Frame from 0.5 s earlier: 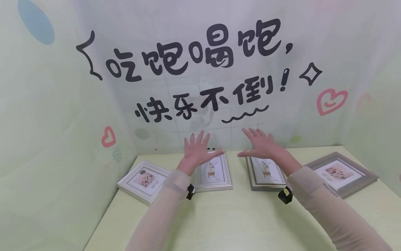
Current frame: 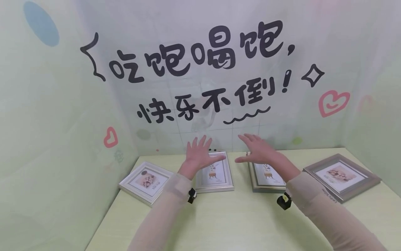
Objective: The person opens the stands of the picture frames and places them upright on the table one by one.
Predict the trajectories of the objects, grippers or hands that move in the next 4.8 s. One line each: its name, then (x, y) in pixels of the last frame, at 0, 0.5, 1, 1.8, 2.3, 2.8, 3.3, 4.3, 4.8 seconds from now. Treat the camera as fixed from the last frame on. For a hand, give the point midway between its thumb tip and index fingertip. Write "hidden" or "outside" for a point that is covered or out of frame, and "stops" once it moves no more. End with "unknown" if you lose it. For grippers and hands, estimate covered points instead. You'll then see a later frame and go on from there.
left hand: (212, 147) (211, 151) (209, 157) (206, 168) (205, 172) (201, 176) (198, 185) (192, 184) (192, 185)
right hand: (231, 147) (228, 154) (227, 162) (223, 174) (222, 177) (223, 179) (228, 183) stops

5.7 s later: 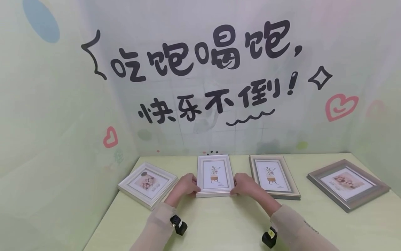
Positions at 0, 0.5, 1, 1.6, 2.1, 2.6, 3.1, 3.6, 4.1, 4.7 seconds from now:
white picture frame with plant print: (215, 175) (215, 171) (216, 166) (217, 165) (216, 163) (216, 162) (217, 163) (216, 165) (216, 164) (215, 168)
left hand: (193, 187) (194, 185) (191, 180) (191, 178) (191, 177) (191, 177) (192, 176) (192, 176) (193, 166) (216, 160)
right hand: (227, 190) (228, 186) (230, 182) (231, 179) (231, 177) (230, 176) (230, 176) (230, 180) stops

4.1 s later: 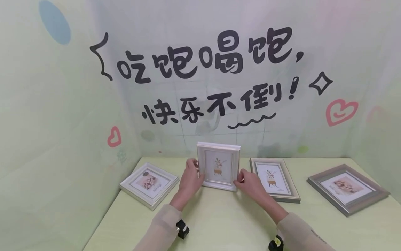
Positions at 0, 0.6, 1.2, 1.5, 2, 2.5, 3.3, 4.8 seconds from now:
white picture frame with plant print: (218, 166) (217, 170) (214, 171) (214, 172) (211, 175) (213, 173) (218, 173) (219, 173)
left hand: (195, 167) (219, 161) (219, 166) (219, 167) (210, 168) (209, 167) (215, 166) (215, 166)
right hand: (232, 182) (231, 184) (227, 192) (223, 198) (224, 190) (208, 162) (214, 164) (220, 172)

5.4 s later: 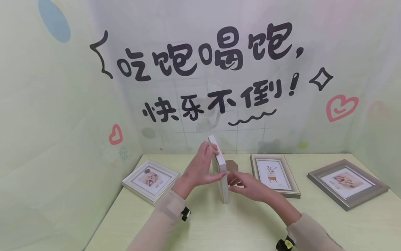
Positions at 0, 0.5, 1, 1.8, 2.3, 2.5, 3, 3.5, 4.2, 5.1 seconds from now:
white picture frame with plant print: (219, 169) (219, 170) (219, 170) (219, 169) (217, 166) (217, 165) (213, 160) (209, 155) stops
left hand: (216, 163) (216, 163) (216, 163) (200, 149) (195, 158) (193, 160) (191, 160) (191, 160) (191, 164) (217, 167)
right hand: (221, 185) (221, 189) (219, 189) (220, 185) (228, 182) (230, 180) (227, 170) (220, 163) (221, 164) (243, 160)

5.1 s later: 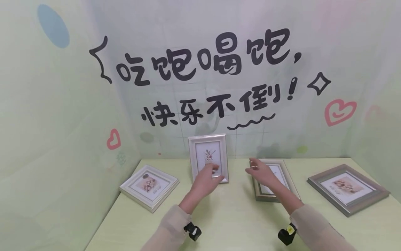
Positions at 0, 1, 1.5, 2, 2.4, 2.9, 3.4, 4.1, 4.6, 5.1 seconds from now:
gold and gray picture frame with plant print: (273, 179) (272, 179) (272, 179) (272, 179) (268, 175) (266, 168) (265, 165) (266, 168) (268, 171) (268, 172)
left hand: (216, 171) (255, 188) (254, 192) unknown
right hand: (242, 164) (286, 182) unknown

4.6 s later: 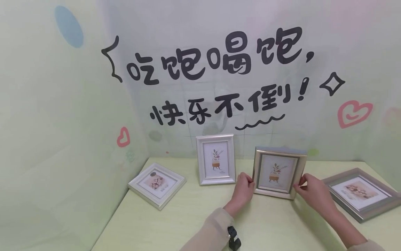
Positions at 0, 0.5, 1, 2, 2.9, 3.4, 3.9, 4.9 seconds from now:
gold and gray picture frame with plant print: (277, 173) (277, 174) (276, 175) (271, 177) (268, 175) (269, 175) (267, 175) (265, 175)
left hand: (246, 181) (266, 165) (284, 168) (281, 174) (266, 168) (267, 168) (265, 169) (263, 167)
right hand: (291, 186) (290, 186) (288, 188) (283, 200) (262, 162) (262, 168) (261, 165) (269, 176)

